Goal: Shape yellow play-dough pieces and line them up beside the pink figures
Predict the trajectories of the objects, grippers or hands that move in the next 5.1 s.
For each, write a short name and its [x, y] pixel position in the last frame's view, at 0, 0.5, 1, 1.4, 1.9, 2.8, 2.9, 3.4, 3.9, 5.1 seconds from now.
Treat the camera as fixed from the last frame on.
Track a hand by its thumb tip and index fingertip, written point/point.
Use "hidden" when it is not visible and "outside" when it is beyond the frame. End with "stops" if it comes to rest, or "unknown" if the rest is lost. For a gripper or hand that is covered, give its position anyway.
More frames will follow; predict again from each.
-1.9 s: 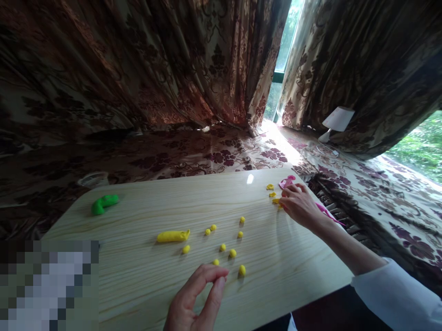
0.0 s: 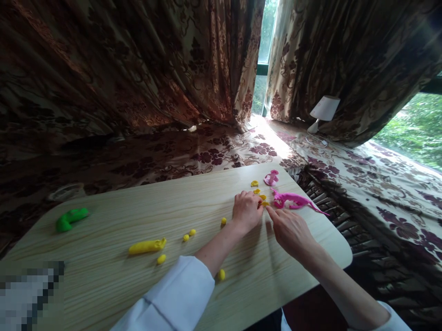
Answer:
yellow play-dough piece: [222, 274] [222, 274] [222, 274] [222, 274] [222, 274] [222, 274] [222, 274] hidden hidden [188, 289]
left hand: [263, 205]/[261, 197] [264, 206]/[262, 199] [264, 206]/[263, 207] [263, 207]/[262, 199] [263, 206]/[261, 198] [264, 206]/[261, 206] [264, 206]/[262, 207] [265, 207]/[263, 211] [266, 208]/[261, 205] [155, 308]/[168, 302]
right hand: [278, 221]/[268, 208] [276, 220]/[267, 207] [273, 219]/[266, 209] [276, 216]/[272, 206] [274, 217]/[271, 211] [272, 213]/[271, 211] [272, 211]/[272, 211] [271, 208]/[272, 210] [272, 216]/[269, 211] outside/[134, 297]

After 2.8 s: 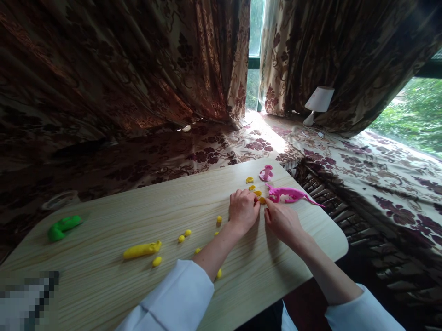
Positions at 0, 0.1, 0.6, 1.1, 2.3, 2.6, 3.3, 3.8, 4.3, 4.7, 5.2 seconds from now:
yellow play-dough piece: [219, 273] [219, 273] hidden hidden [184, 290] [184, 294] [184, 302] [202, 315] [199, 318] [202, 322] [190, 310]
left hand: [258, 202]/[256, 202] [258, 202]/[257, 204] [260, 204]/[258, 207] [260, 204]/[255, 201] [145, 313]/[159, 307] [104, 304]/[149, 282] [157, 330]/[165, 305] outside outside outside outside
right hand: [267, 209]/[266, 207] [266, 207]/[266, 207] [265, 204]/[267, 206] [266, 212]/[263, 206] outside/[121, 305] outside/[104, 324] outside/[155, 310] outside outside outside outside

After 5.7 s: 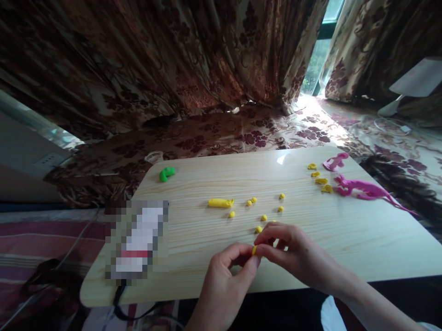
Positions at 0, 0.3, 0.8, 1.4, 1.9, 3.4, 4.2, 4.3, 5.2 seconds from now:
yellow play-dough piece: [255, 250] [254, 249] [252, 243] [253, 245] [251, 245] [226, 205] [233, 219] [238, 224] [225, 225]
small yellow play-dough ball: [232, 214] [232, 214] [232, 214] [232, 214] [232, 214] hidden [242, 222] [247, 227] [252, 220]
left hand: [260, 256]/[267, 249] [256, 251]/[262, 247] [253, 249]/[253, 243] [254, 248]/[255, 250] [254, 248]/[256, 251] [223, 216]/[231, 216] [236, 219]/[238, 219] [242, 223]/[244, 226] [226, 226]/[229, 225]
right hand: [260, 250]/[256, 254] [258, 244]/[258, 255] [258, 245]/[257, 252] [257, 242]/[258, 253] [257, 244]/[258, 257] [232, 202]/[235, 208] [256, 228]/[250, 227] [253, 230]/[247, 232] [251, 224]/[245, 222]

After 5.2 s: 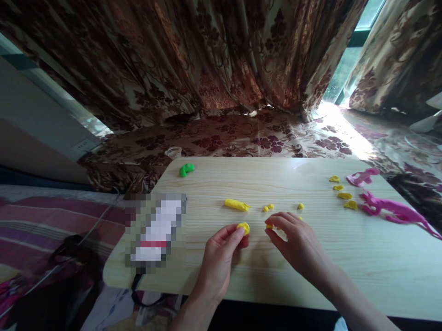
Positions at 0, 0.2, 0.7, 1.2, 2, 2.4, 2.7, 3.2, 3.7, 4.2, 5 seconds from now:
yellow play-dough piece: [244, 228] [248, 233] [262, 238] [270, 243] [273, 242] [272, 243] [274, 245] [277, 244] [277, 253] [280, 259] [285, 266]
left hand: [245, 229]/[247, 228] [248, 233]/[251, 231] [264, 239]/[267, 233] [268, 239]/[274, 242] [272, 241]/[278, 246] [276, 249]/[284, 240] [274, 250]/[284, 238] [281, 255]/[283, 238] [281, 258]/[285, 244] [284, 263]/[290, 259] [290, 272]/[298, 267]
right hand: [269, 231]/[263, 227] [267, 230]/[259, 225] [271, 240]/[271, 245] [280, 253]/[270, 245] [279, 252]/[272, 249] [282, 248]/[278, 250] [281, 250]/[273, 244] [288, 249]/[283, 247] [287, 256]/[278, 253] [293, 263]/[281, 262] [294, 272]/[284, 277]

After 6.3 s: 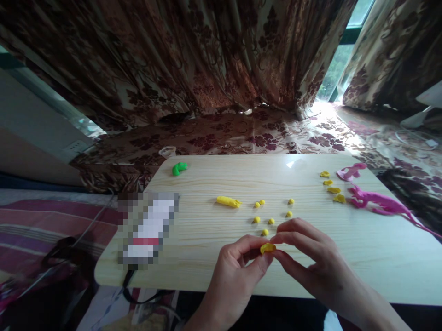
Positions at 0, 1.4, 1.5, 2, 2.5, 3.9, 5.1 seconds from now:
yellow play-dough piece: [267, 248] [266, 239] [266, 238] [262, 232] [268, 236] [269, 242] [269, 248]
left hand: [275, 252]/[279, 242] [269, 242]/[267, 235] [269, 241]/[266, 236] [267, 235]/[263, 229] [274, 240]/[268, 234] [273, 246]/[278, 234] [273, 253]/[279, 242]
right hand: [279, 254]/[270, 245] [277, 246]/[271, 237] [278, 246]/[272, 240] [284, 241]/[279, 227] [278, 240]/[276, 242] [279, 245]/[269, 244] [279, 251]/[272, 253]

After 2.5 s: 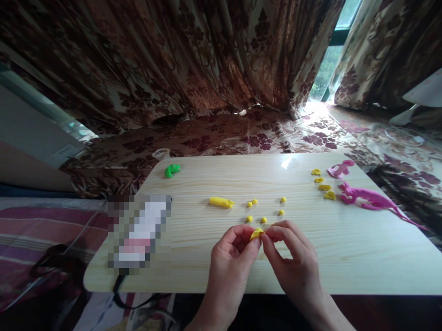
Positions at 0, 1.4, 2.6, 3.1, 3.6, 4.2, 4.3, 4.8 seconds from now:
yellow play-dough piece: [256, 234] [257, 240] [258, 246] [259, 254] [264, 240] stops
left hand: [262, 238]/[257, 233] [261, 245]/[267, 232] [262, 251]/[268, 241] [262, 251]/[267, 243] [272, 248]/[270, 231] [258, 235]/[268, 244] [257, 235]/[266, 242] [256, 234]/[264, 241]
right hand: [267, 238]/[264, 240] [267, 243]/[256, 242] [266, 248]/[260, 251] [262, 252]/[265, 260] [273, 242]/[270, 241] [279, 247]/[267, 240] [278, 246]/[265, 237] [277, 246]/[267, 234]

